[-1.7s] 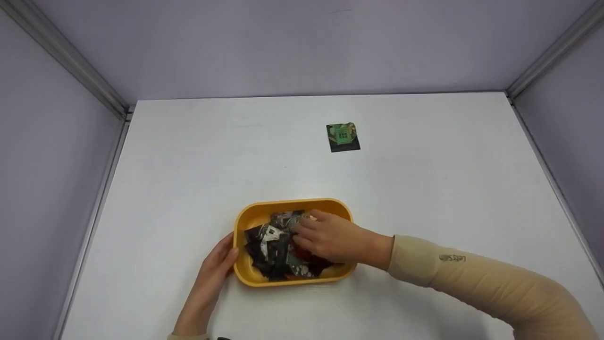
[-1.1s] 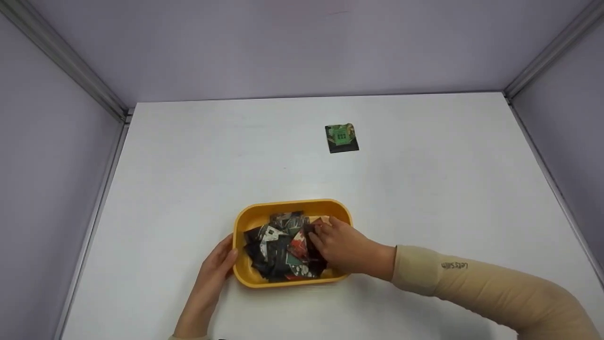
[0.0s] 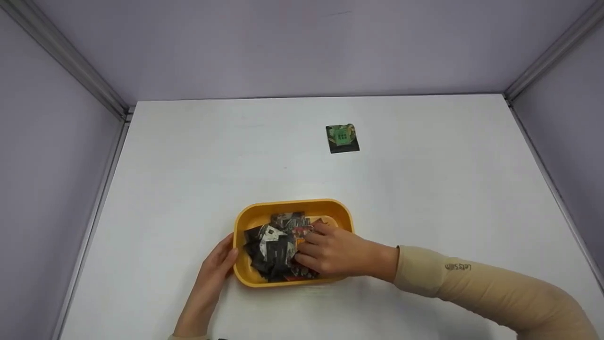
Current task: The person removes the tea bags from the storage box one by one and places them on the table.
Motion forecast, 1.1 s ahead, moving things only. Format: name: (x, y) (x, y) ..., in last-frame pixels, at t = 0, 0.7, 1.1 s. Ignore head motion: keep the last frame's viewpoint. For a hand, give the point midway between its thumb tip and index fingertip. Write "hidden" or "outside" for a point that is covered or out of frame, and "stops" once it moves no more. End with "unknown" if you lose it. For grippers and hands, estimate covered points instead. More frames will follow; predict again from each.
beige and black tea bag: (302, 232) (335, 189) (356, 167)
right hand: (301, 252) (334, 201) (358, 172)

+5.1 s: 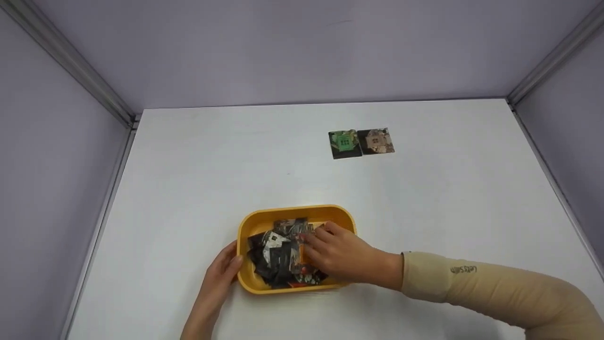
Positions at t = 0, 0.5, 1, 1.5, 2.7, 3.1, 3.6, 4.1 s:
orange and black tea bag: (304, 252) (303, 251) (302, 251) (300, 251) (362, 198) (389, 176) (398, 158) (401, 143)
right hand: (309, 248) (309, 261) (305, 257) (302, 249) (365, 198) (392, 177) (405, 158) (411, 139)

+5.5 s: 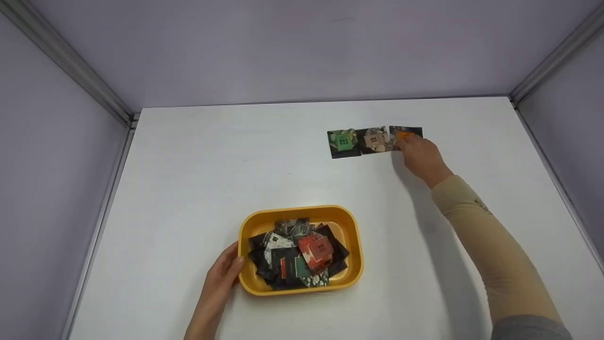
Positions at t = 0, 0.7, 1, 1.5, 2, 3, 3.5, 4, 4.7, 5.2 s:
dark red tea bag: (318, 248) (318, 248) (318, 248) (318, 248) (313, 251) (317, 244) (330, 231) (378, 193) (423, 155) (437, 141)
right hand: (401, 147) (363, 178) (353, 195) (331, 244) (318, 255) (318, 261) (338, 237) (383, 193) (428, 154) (446, 139)

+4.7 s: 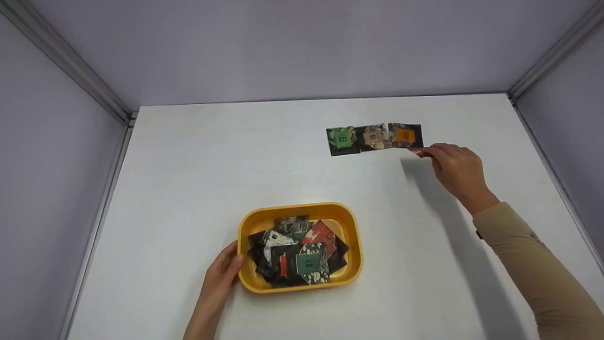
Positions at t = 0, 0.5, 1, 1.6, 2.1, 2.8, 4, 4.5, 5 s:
dark red tea bag: (422, 151) (436, 138) stops
right hand: (427, 151) (445, 136) (438, 139) (431, 145) (412, 147) (356, 180) (309, 265) (307, 264) (304, 266)

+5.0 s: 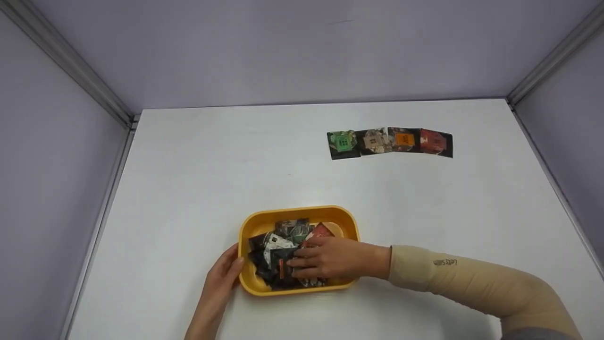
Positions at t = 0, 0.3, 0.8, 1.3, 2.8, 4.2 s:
dark green floral tea bag: (306, 267) (303, 267) (299, 265) (293, 240) (344, 176) (344, 173)
right hand: (304, 270) (303, 276) (298, 274) (294, 241) (347, 174) (339, 180)

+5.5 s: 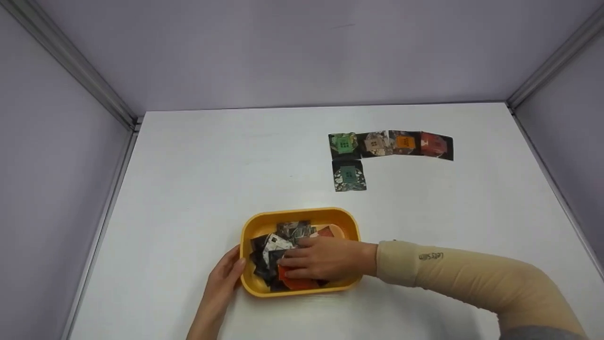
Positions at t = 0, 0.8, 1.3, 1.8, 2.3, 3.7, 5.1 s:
bright red and black tea bag: (293, 272) (291, 272) (290, 272) (290, 268) (316, 242) (377, 166) (377, 173)
right hand: (296, 272) (290, 275) (287, 272) (285, 266) (316, 239) (385, 166) (368, 180)

